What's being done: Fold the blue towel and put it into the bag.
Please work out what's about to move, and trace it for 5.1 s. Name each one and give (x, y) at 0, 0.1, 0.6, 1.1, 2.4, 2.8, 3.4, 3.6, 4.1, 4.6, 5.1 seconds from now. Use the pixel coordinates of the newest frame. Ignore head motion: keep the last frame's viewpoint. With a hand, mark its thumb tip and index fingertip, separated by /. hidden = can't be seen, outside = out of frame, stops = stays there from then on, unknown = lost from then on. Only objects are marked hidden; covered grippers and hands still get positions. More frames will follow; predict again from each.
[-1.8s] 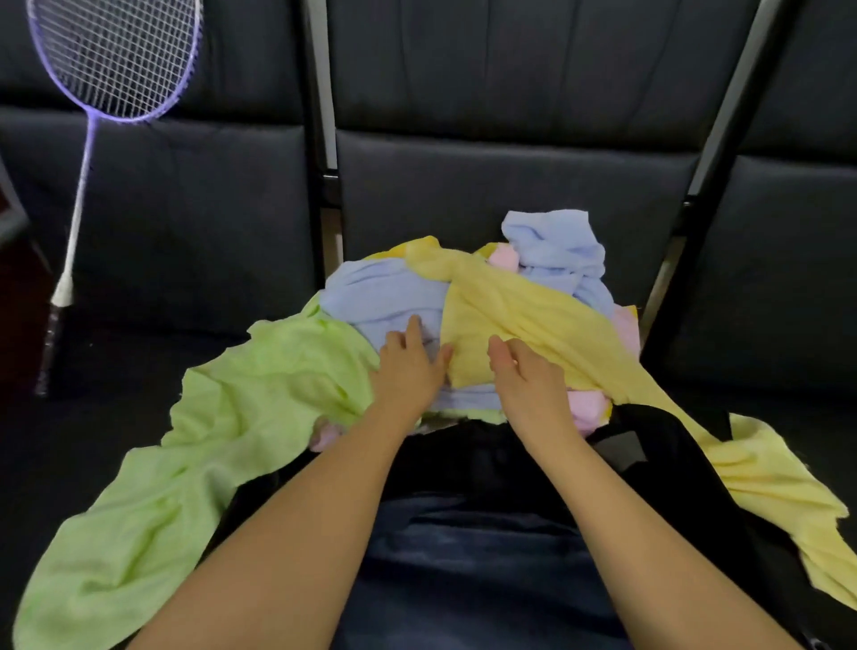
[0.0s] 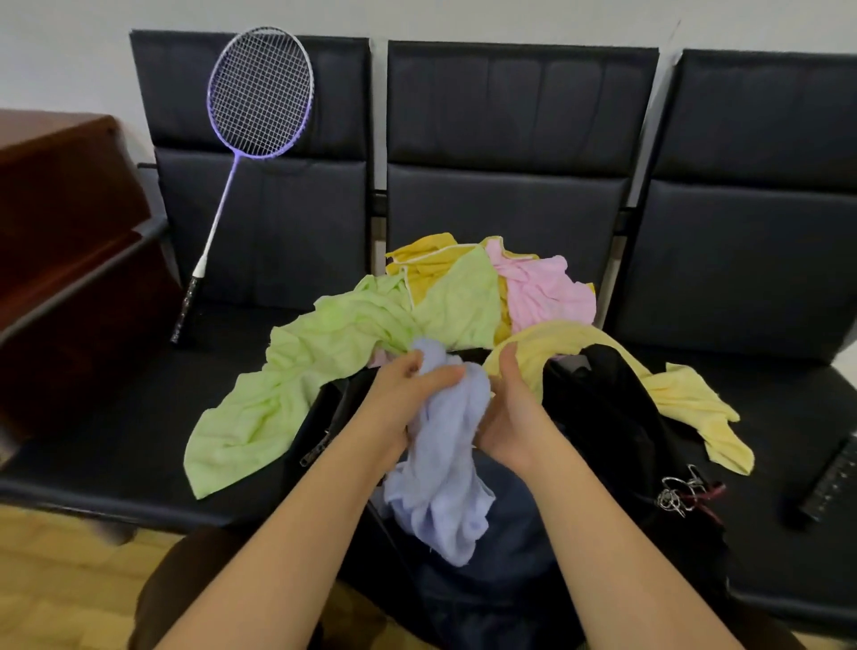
light blue towel: (442, 456) (439, 457) (444, 443) (439, 456) (437, 428) (439, 394) (467, 184) (463, 206) (479, 311) (467, 313) (495, 239)
left hand: (469, 362)/(449, 374) (464, 386)/(457, 418) (427, 342)/(425, 351) (414, 336)/(415, 368) (435, 302)/(440, 297) (429, 235)/(445, 231) outside outside (477, 97)/(467, 64) (489, 78)/(497, 25) (525, 84)/(532, 102)
right hand: (503, 337)/(450, 376) (512, 330)/(464, 350) (486, 362)/(474, 357) (469, 374)/(473, 369) (461, 339)/(496, 342) (471, 274)/(505, 274) outside outside (538, 75)/(542, 90) (523, 106)/(547, 41) outside

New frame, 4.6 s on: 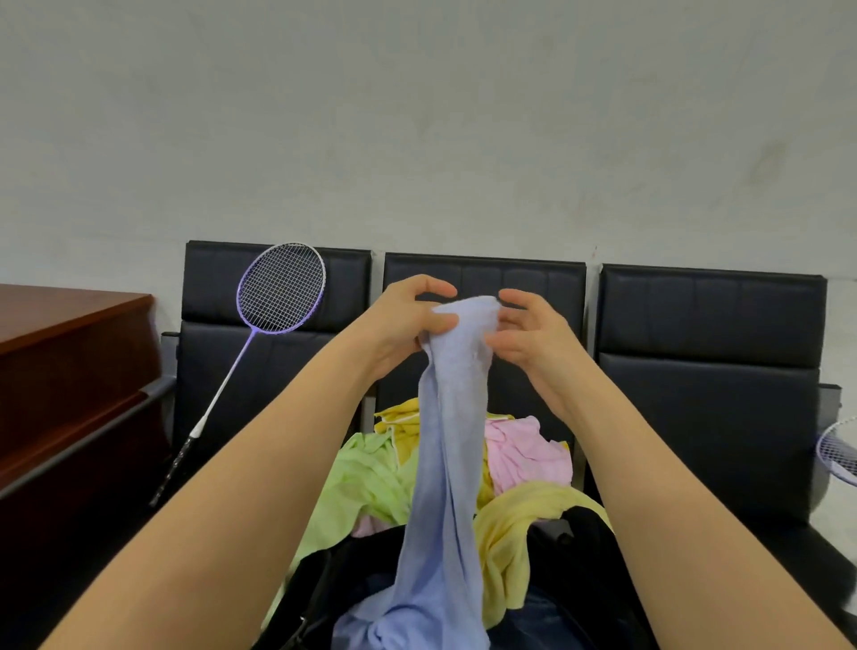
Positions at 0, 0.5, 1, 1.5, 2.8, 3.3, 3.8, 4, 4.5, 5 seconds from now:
light blue towel: (449, 482) (467, 418) (461, 460) (465, 525) (457, 520) (458, 497) (496, 502) (493, 510) (456, 523) (460, 502)
left hand: (455, 324)/(459, 296) (477, 339)/(485, 342) (457, 290)/(473, 296) (460, 433)/(444, 452) (451, 440)/(453, 454) (474, 348)/(484, 350) (477, 376)/(449, 363) (491, 408)/(464, 352) (455, 414)/(442, 371) (463, 426)/(450, 407)
right hand: (479, 341)/(493, 297) (485, 260)/(479, 261) (478, 401)/(467, 390) (478, 389)/(472, 383) (473, 391)/(454, 384) (487, 378)/(476, 375) (490, 391)/(482, 365) (500, 383)/(525, 340) (476, 416)/(482, 364) (473, 384)/(469, 398)

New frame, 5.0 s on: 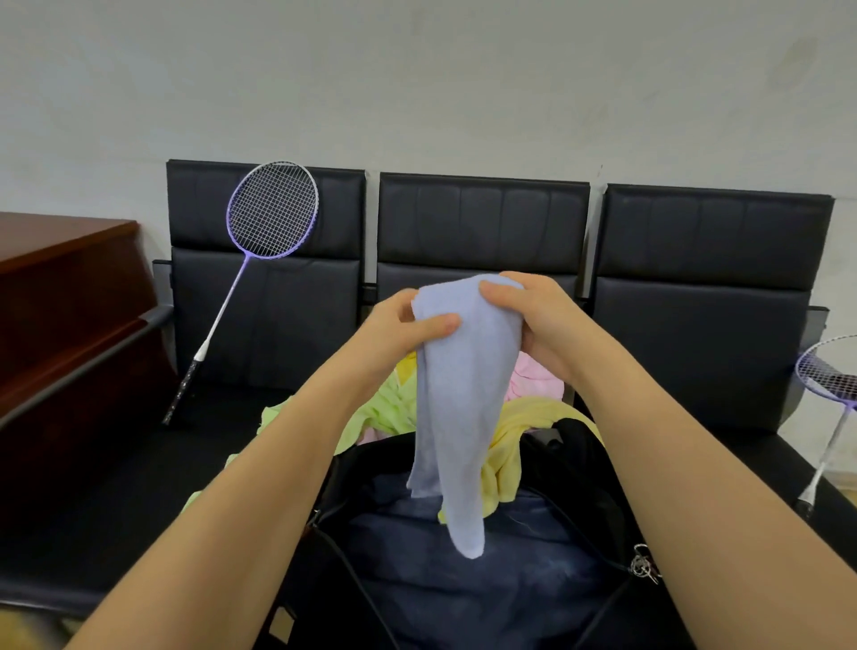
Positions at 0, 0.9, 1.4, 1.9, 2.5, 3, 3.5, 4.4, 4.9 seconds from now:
light blue towel: (462, 395) (442, 454) (437, 461) (443, 463) (445, 463) (458, 474) (459, 432) (435, 515) (396, 537)
left hand: (466, 323)/(453, 310) (428, 395)/(428, 392) (423, 375)/(424, 371) (442, 394)/(416, 347) (437, 411)/(432, 402) (443, 379)/(433, 379) (450, 420)/(469, 428) (415, 497)/(412, 500) (372, 506)/(366, 517)
right hand: (477, 285)/(471, 302) (452, 391)/(446, 354) (460, 391)/(475, 401) (458, 392)/(454, 366) (453, 414)/(452, 404) (456, 425)/(453, 402) (461, 389)/(451, 383) (436, 479)/(438, 493) (406, 506)/(408, 502)

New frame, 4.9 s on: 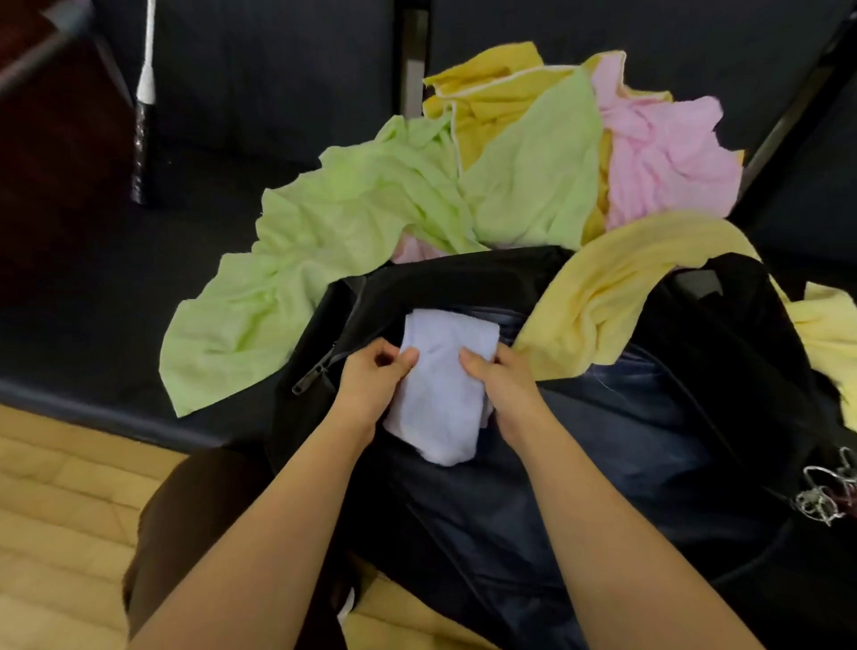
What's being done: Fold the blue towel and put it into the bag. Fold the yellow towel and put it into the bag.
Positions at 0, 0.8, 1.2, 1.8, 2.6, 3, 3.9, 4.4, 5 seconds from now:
light blue towel: (442, 385) (480, 408) (448, 374) stops
pale yellow towel: (669, 239) (694, 239) (703, 247) (582, 437) (510, 514) (521, 513) (506, 521) (514, 523) (496, 495)
left hand: (413, 354)/(404, 371) (498, 314)/(477, 307) (615, 264)/(575, 251) (671, 523)/(611, 544) (548, 437)/(561, 442) (605, 462)/(598, 435) (532, 430)/(495, 427) (562, 473)/(545, 460) (501, 435)/(493, 370)
right hand: (460, 358)/(462, 349) (565, 294)/(595, 307) (599, 297)/(583, 309) (671, 354)/(636, 351) (599, 460)/(546, 417) (652, 481)/(612, 449) (572, 523)/(609, 521) (604, 508)/(621, 489) (711, 456)/(763, 480)

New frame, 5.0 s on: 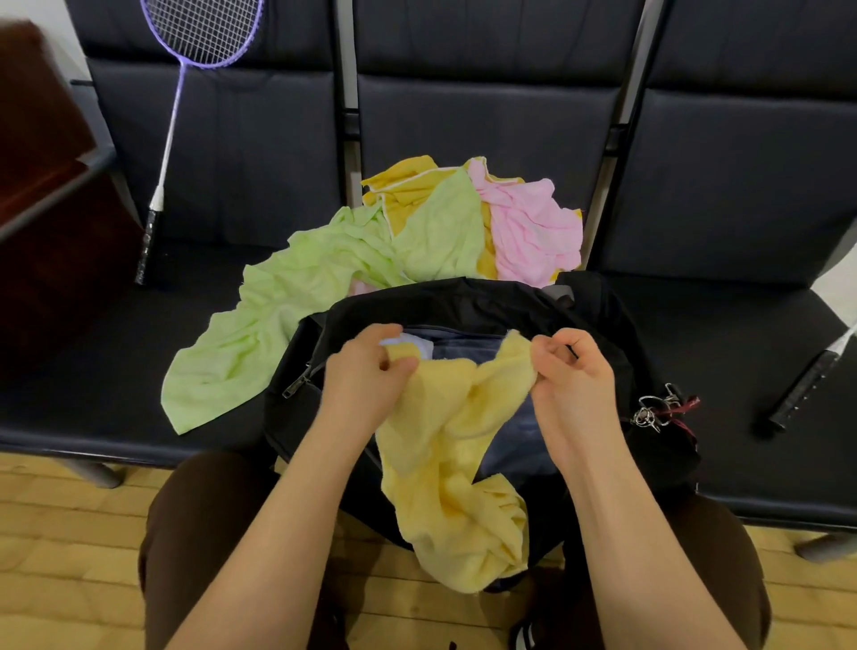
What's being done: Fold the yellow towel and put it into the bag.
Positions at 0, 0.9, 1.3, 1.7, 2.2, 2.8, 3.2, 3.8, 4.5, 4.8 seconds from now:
pale yellow towel: (442, 462) (453, 465) (449, 463) (469, 477) (461, 479) (450, 464) (443, 317) (480, 133) (478, 219) (479, 215)
left hand: (411, 357)/(404, 324) (456, 333)/(448, 374) (432, 352)/(413, 367) (460, 352)/(482, 375) (460, 360)/(462, 359) (449, 312)/(455, 320) (471, 150)/(470, 155) outside outside outside
right hand: (528, 349)/(544, 346) (456, 391)/(472, 358) (510, 360)/(503, 367) (495, 362)/(491, 369) (474, 350)/(472, 341) (480, 341)/(471, 286) (477, 148)/(487, 127) outside outside outside

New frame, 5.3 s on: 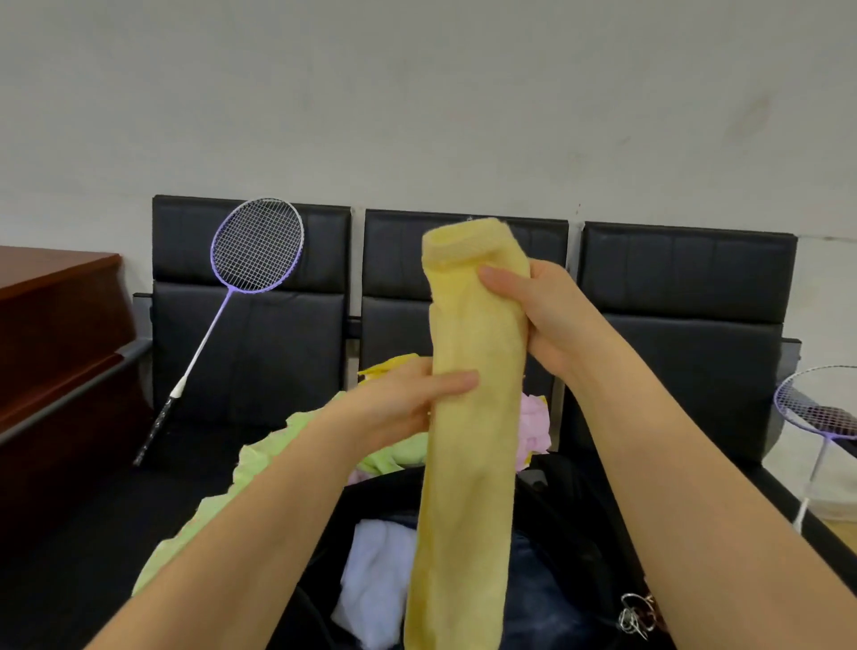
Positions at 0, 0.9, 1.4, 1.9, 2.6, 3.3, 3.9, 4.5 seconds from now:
pale yellow towel: (471, 442) (456, 592) (456, 522) (472, 457) (471, 487) (469, 481) (461, 544) (460, 529)
left hand: (490, 380)/(492, 370) (450, 479)/(464, 478) (463, 358)/(468, 356) (445, 367)/(420, 360) (454, 361)/(442, 350) (461, 369)/(448, 378) (473, 449)/(473, 434) (457, 471)/(444, 414)
right hand: (477, 272)/(470, 270) (456, 424)/(455, 400) (476, 417)/(465, 414) (476, 331)/(462, 337) (493, 375)/(501, 358) (485, 372)/(506, 384) (496, 349)/(473, 380) (467, 427)/(464, 407)

